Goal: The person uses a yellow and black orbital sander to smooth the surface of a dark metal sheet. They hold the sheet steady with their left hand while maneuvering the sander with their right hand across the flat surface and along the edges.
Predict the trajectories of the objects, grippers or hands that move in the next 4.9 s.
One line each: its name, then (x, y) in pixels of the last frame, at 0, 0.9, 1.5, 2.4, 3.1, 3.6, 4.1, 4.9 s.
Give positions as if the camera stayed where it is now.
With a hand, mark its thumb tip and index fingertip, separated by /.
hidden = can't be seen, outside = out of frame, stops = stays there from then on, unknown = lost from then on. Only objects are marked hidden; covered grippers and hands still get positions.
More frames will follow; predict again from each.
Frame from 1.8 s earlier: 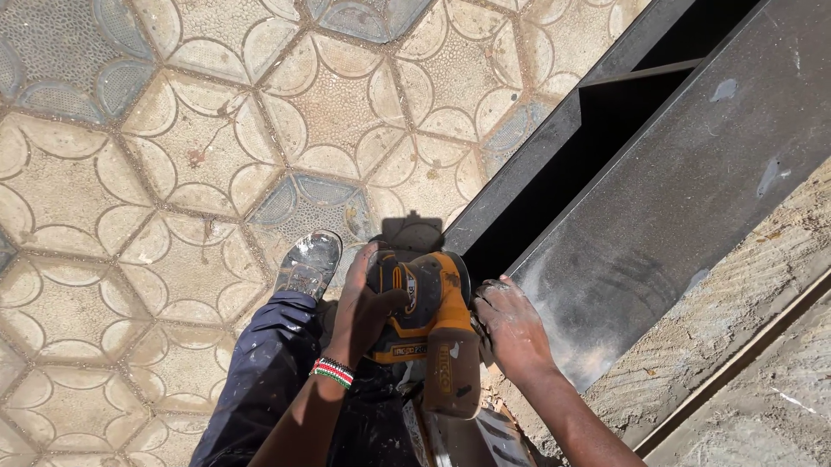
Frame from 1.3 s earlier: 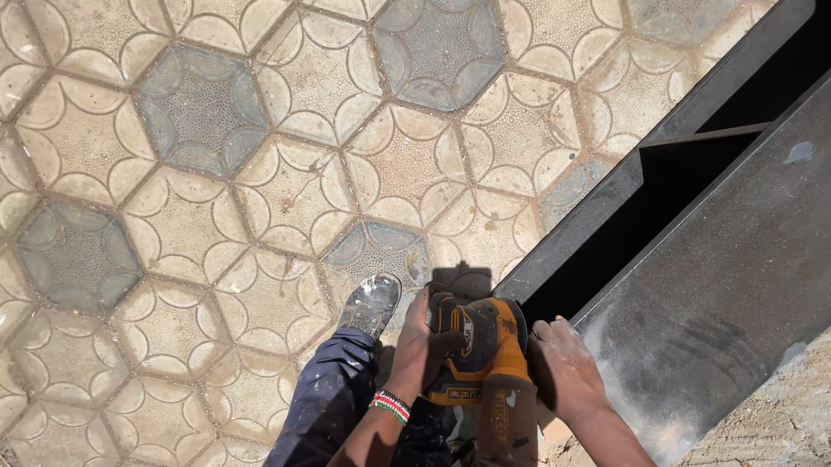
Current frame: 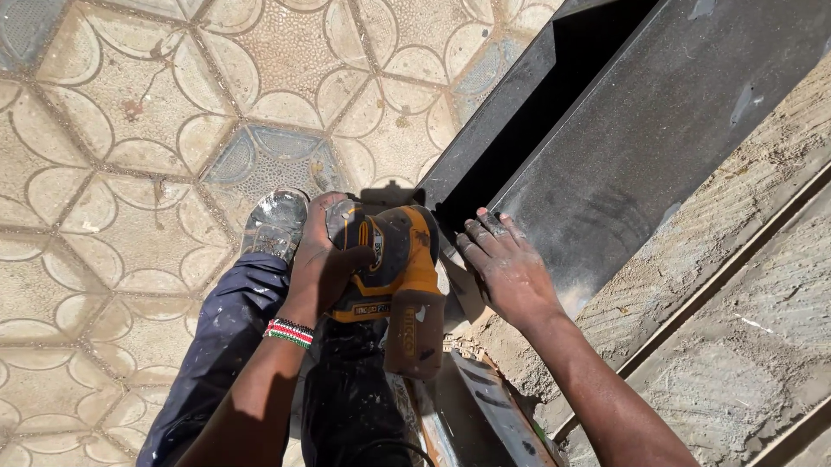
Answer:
yellow and black orbital sander: (386, 259) (366, 273) (365, 268) (385, 263) (390, 263) (388, 252) (390, 255) (556, 249)
brown sander dust bag: (414, 333) (397, 349) (397, 343) (409, 343) (413, 342) (416, 333) (415, 336) (549, 353)
left hand: (374, 245)/(343, 191) (359, 270)/(340, 208) (354, 264)/(334, 205) (372, 261)/(352, 198) (379, 255)/(359, 199) (377, 246)/(353, 192) (379, 247)/(355, 191) (550, 283)/(561, 210)
right hand: (467, 269)/(459, 246) (451, 279)/(447, 270) (451, 281)/(439, 268) (474, 270)/(462, 250) (459, 265)/(459, 257) (479, 218)/(485, 223) (493, 225)/(493, 230) (630, 276)/(610, 291)

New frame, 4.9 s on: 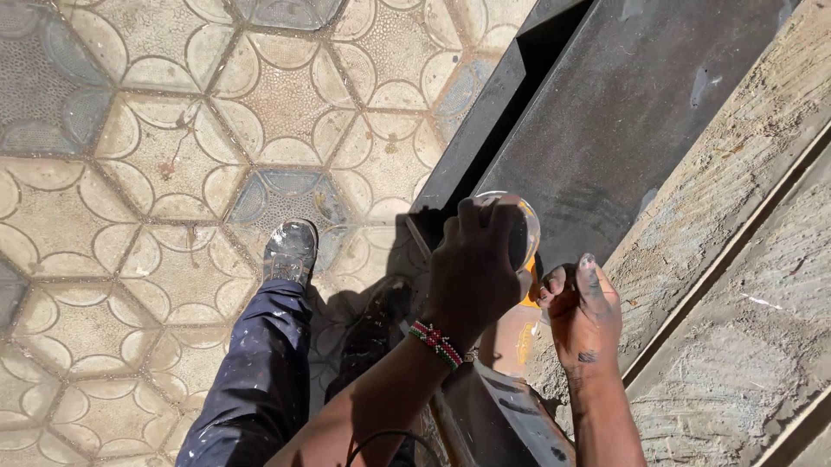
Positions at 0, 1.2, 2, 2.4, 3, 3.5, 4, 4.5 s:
yellow and black orbital sander: (504, 243) (540, 236) (543, 237) (514, 274) (335, 310) (233, 313) (49, 310) (45, 324)
brown sander dust bag: (512, 337) (492, 304) (505, 313) (484, 355) (438, 305) (324, 295) (127, 284) (145, 276)
left hand: (510, 274)/(508, 208) (491, 261)/(492, 262) (452, 239)/(453, 237) (465, 243)/(429, 231) (336, 302)/(283, 299) (206, 319)/(164, 308) (56, 321)/(28, 332) (9, 342)/outside
right hand: (586, 261)/(570, 277) (511, 256)/(503, 256) (524, 283)/(597, 278) (515, 307)/(553, 284) (334, 355)/(376, 313) (278, 311)/(314, 284) (99, 322)/(157, 268) (145, 273)/(155, 265)

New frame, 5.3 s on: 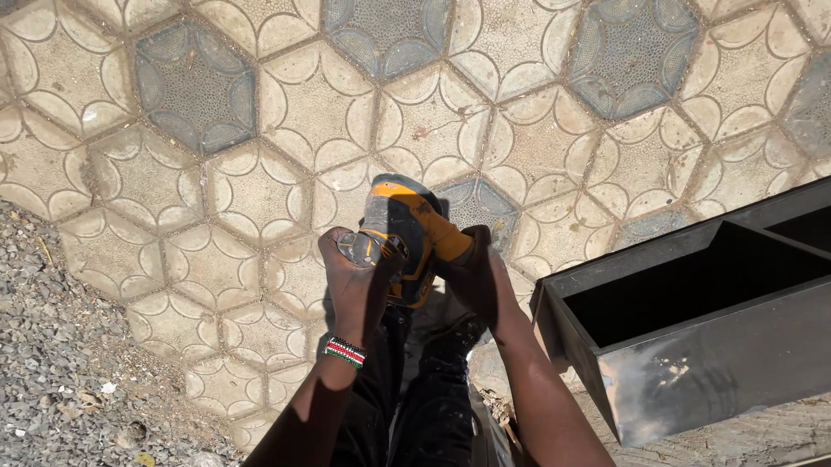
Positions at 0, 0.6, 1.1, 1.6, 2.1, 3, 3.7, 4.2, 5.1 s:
yellow and black orbital sander: (395, 236) (425, 275) (449, 355) (441, 354) (442, 345) (439, 339) (434, 339) (435, 344) (426, 342)
brown sander dust bag: (464, 256) (477, 304) (474, 399) (455, 389) (457, 379) (440, 372) (440, 349) (448, 364) (439, 377)
left hand: (395, 254)/(352, 240) (428, 295)/(389, 270) (451, 377)/(424, 342) (445, 372)/(429, 343) (447, 366)/(431, 334) (437, 352)/(421, 327) (433, 350)/(416, 324) (435, 360)/(416, 332) (434, 359)/(408, 331)
right hand: (422, 284)/(440, 259) (444, 308)/(475, 287) (463, 389)/(467, 365) (439, 382)/(462, 370) (451, 369)/(459, 353) (441, 368)/(438, 359) (436, 346)/(438, 346) (445, 366)/(449, 367) (442, 379)/(442, 377)

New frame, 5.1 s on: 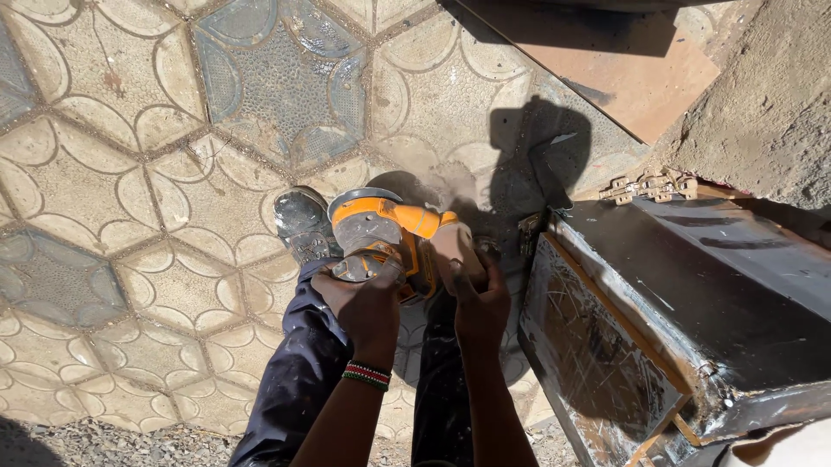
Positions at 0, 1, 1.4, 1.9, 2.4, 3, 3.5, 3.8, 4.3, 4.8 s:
yellow and black orbital sander: (377, 241) (402, 240) (427, 237) (452, 221) (472, 213) (496, 192) (494, 183) (493, 189) (484, 190) (474, 174)
brown sander dust bag: (457, 253) (479, 245) (507, 240) (533, 254) (528, 259) (530, 239) (546, 253) (509, 254) (503, 246) (518, 233)
left hand: (406, 247)/(344, 256) (434, 256)/(373, 267) (458, 258)/(394, 262) (481, 256)/(418, 245) (497, 255)/(443, 233) (505, 242)/(470, 210) (503, 238)/(463, 206) (506, 239)/(466, 210) (502, 234)/(459, 207) (487, 229)/(441, 210)
right hand: (452, 254)/(473, 245) (481, 239)/(480, 254) (502, 245)/(502, 246) (523, 258)/(531, 257) (538, 267)/(546, 267) (538, 253)/(543, 253) (544, 260)/(536, 266) (526, 259)/(524, 255) (519, 256)/(524, 251) (524, 253)/(527, 247)

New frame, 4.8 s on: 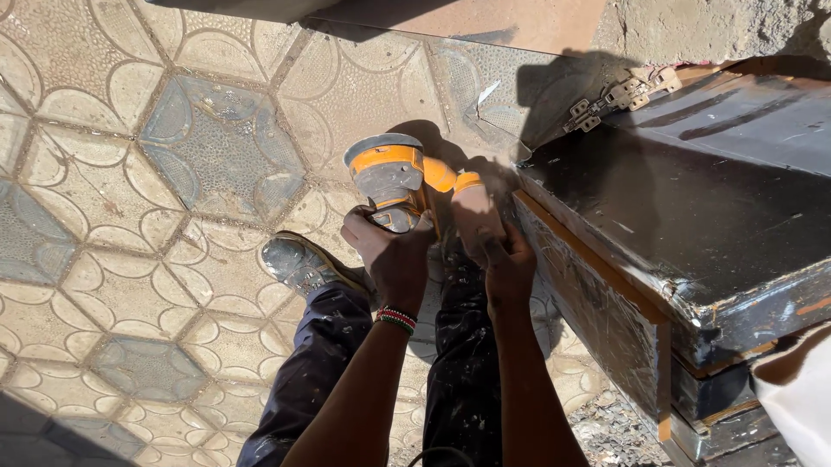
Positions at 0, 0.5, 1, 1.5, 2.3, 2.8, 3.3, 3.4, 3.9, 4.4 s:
yellow and black orbital sander: (391, 182) (367, 186) (365, 192) (389, 225) (409, 232) (398, 239) (349, 219) (330, 205) (326, 90) (368, 107)
brown sander dust bag: (478, 215) (505, 221) (498, 203) (497, 216) (498, 236) (494, 236) (462, 341) (460, 322) (364, 246) (291, 186)
left hand: (425, 227)/(373, 226) (401, 227)/(351, 220) (398, 227)/(347, 225) (364, 234)/(337, 243) (398, 244)/(361, 236) (374, 268)/(331, 258) (394, 313)/(329, 225) (387, 324)/(325, 212) (382, 141)/(370, 133) outside
right hand: (486, 233)/(497, 225) (525, 228)/(532, 211) (488, 217)/(510, 199) (527, 218)/(526, 202) (465, 248)/(487, 213) (441, 248)/(469, 207) (372, 342)/(394, 233) (369, 340)/(404, 223) (391, 256)/(497, 176) (376, 103)/(452, 142)

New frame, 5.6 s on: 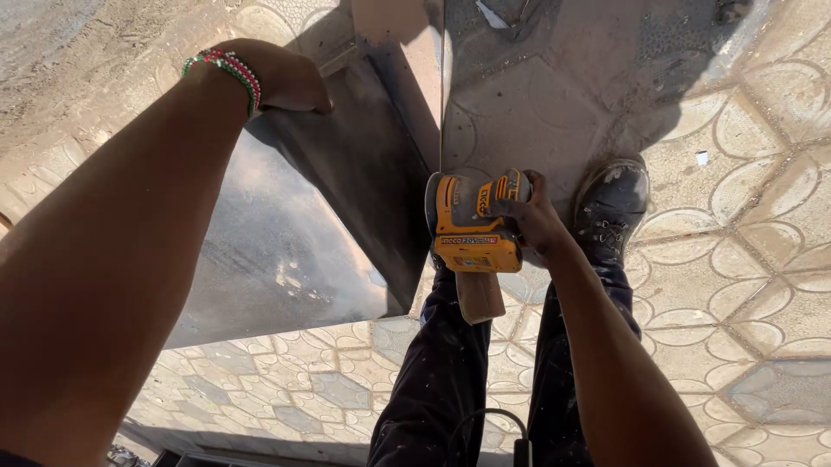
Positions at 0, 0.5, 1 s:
yellow and black orbital sander: (478, 218) (474, 168) (505, 225)
brown sander dust bag: (479, 294) (478, 255) (538, 314)
left hand: (327, 105)/(297, 110) (348, 109)/(333, 91) (419, 294)/(424, 266)
right hand: (493, 205)/(517, 176) (480, 151)/(530, 116) (501, 215)/(557, 158)

